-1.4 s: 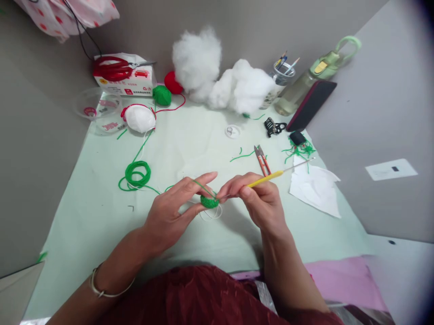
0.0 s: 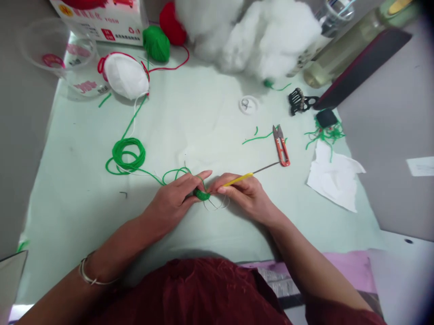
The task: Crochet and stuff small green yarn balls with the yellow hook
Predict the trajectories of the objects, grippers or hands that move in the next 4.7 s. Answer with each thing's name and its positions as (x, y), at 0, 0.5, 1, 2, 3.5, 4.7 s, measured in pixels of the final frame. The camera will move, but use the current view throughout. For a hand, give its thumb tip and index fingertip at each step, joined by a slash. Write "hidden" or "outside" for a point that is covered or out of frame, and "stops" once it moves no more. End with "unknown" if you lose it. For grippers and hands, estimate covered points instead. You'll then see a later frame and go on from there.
small green crocheted ball: (201, 194) (202, 194) (200, 194) (222, 195) (215, 197) (213, 198)
yellow-handled crochet hook: (239, 180) (239, 209) (228, 221) (316, 208) (295, 220) (304, 192)
left hand: (199, 194)/(207, 194) (198, 193)/(207, 191) (202, 193)/(212, 174) (219, 200)/(218, 150) (221, 209)/(210, 152) (215, 203)/(216, 174)
right hand: (218, 188)/(212, 195) (217, 200)/(206, 201) (213, 205)/(201, 202) (259, 198)/(253, 204) (243, 200)/(235, 201) (264, 191)/(247, 191)

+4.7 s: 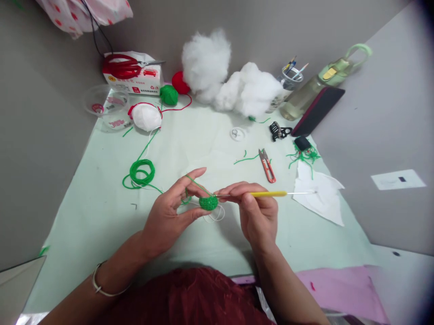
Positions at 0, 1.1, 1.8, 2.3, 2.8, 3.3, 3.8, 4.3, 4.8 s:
yellow-handled crochet hook: (267, 194) (263, 195) (261, 194) (240, 199) (234, 204) (229, 213) (246, 238) (253, 201) (250, 239)
left hand: (210, 207)/(210, 185) (207, 210)/(215, 178) (207, 210)/(218, 184) (204, 206)/(216, 195) (204, 205)/(213, 186) (207, 205)/(209, 182) (210, 206)/(203, 169) stops
right hand: (243, 195)/(231, 195) (237, 202)/(226, 205) (235, 200)/(225, 203) (220, 204)/(212, 210) (217, 207)/(209, 208) (216, 209)/(206, 207) (217, 213)/(209, 207) (227, 198)/(216, 195) (222, 212)/(209, 204)

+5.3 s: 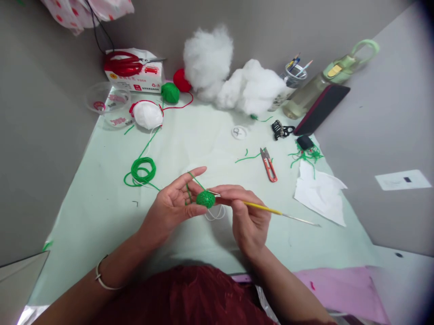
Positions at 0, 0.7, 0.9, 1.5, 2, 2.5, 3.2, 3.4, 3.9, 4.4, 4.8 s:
small green crocheted ball: (205, 199) (209, 202) (209, 202) (207, 203) (204, 200) (210, 201) (205, 206) (207, 204) (214, 209) (207, 205) (213, 206)
yellow-handled crochet hook: (262, 208) (261, 193) (261, 189) (258, 195) (248, 227) (234, 252) (268, 199) (259, 189) (262, 228) (267, 187) (256, 199)
left hand: (208, 207)/(204, 169) (211, 211)/(211, 177) (211, 211)/(213, 182) (210, 208)/(214, 189) (211, 204)/(205, 171) (215, 209)/(207, 173) (208, 215)/(211, 175) (208, 213)/(210, 175) (216, 215)/(217, 180) (207, 207)/(217, 182) (216, 215)/(216, 180)
right hand: (235, 201)/(222, 197) (237, 192)/(226, 194) (241, 189)/(229, 194) (231, 198)/(219, 202) (218, 209)/(205, 208) (218, 214)/(202, 216) (238, 199)/(231, 200) (239, 192)/(231, 196) (226, 207)/(218, 203) (246, 189)/(238, 194) (228, 196)/(220, 196)

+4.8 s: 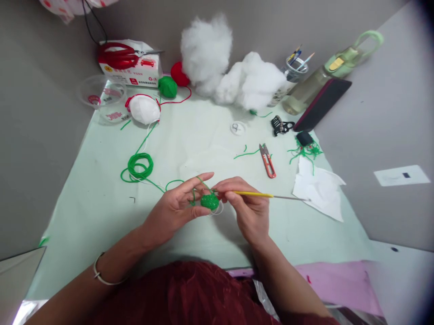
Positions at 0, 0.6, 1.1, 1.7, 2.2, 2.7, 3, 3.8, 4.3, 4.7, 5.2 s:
small green crocheted ball: (210, 201) (207, 203) (207, 201) (201, 204) (207, 201) (205, 202) (203, 198) (204, 202) (209, 206) (207, 200) (207, 202)
yellow-handled crochet hook: (253, 194) (254, 184) (252, 233) (260, 180) (251, 196) (253, 184) (249, 218) (262, 184) (251, 184) (246, 192) (241, 185)
left hand: (213, 210)/(214, 175) (213, 210)/(216, 179) (211, 202)/(215, 176) (200, 197)/(219, 180) (214, 210)/(213, 173) (211, 209)/(213, 179) (209, 203)/(208, 173) (207, 205)/(212, 175) (210, 209)/(218, 177) (214, 208)/(208, 171) (215, 208)/(210, 174)
right hand: (225, 191)/(217, 191) (229, 192)/(218, 197) (220, 208)/(209, 203) (241, 184)/(232, 191) (223, 193)/(214, 193) (231, 191)/(220, 195) (218, 202)/(206, 200) (240, 186)/(232, 189) (235, 189)/(227, 194) (220, 194)/(212, 193) (219, 190)/(212, 190)

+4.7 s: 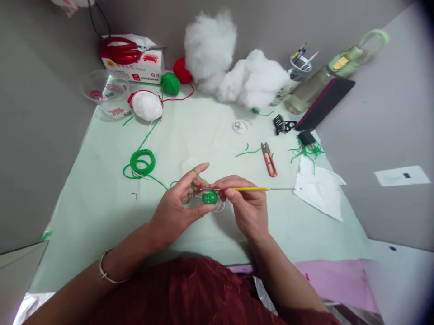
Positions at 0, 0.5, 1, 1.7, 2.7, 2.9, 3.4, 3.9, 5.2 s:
small green crocheted ball: (210, 197) (209, 199) (206, 197) (205, 194) (207, 190) (205, 190) (202, 192) (201, 188) (217, 198)
yellow-handled crochet hook: (250, 189) (244, 182) (241, 187) (242, 186) (241, 179) (240, 179) (235, 181) (236, 178) (230, 178)
left hand: (217, 204)/(211, 168) (217, 205)/(213, 171) (215, 203)/(211, 167) (213, 199)/(208, 165) (212, 196)/(212, 173) (211, 194)/(213, 174) (212, 194)/(210, 176) (211, 190)/(204, 168) (174, 145)/(167, 163)
right hand: (223, 191)/(216, 189) (222, 187)/(215, 187) (222, 193)/(214, 188) (220, 189)/(212, 182) (219, 184)/(219, 187) (218, 183)/(219, 185) (209, 192)/(212, 195) (214, 182)/(208, 189) (217, 181)/(202, 190)

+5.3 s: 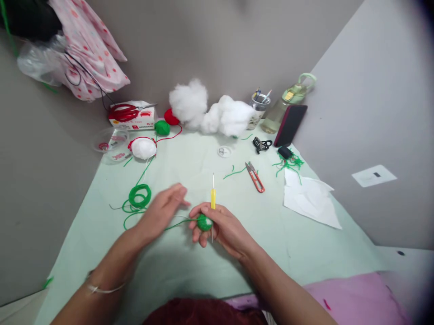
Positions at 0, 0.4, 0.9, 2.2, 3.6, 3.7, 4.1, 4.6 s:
small green crocheted ball: (204, 222) (211, 216) (212, 212) (197, 211) (194, 212) (194, 213) (198, 216) (189, 215)
yellow-handled crochet hook: (213, 200) (219, 197) (220, 194) (225, 196) (216, 252) (219, 249) (231, 234) (234, 206)
left hand: (182, 186)/(174, 206) (170, 197)/(182, 225) (204, 216)/(216, 194) (198, 216)/(181, 175) (193, 212)/(186, 179) (192, 214)/(189, 180) (197, 216)/(192, 182) (188, 215)/(192, 182)
right hand: (202, 204)/(192, 215) (207, 197)/(199, 210) (209, 194)/(203, 207) (210, 198)/(201, 197) (201, 222)/(184, 215) unknown

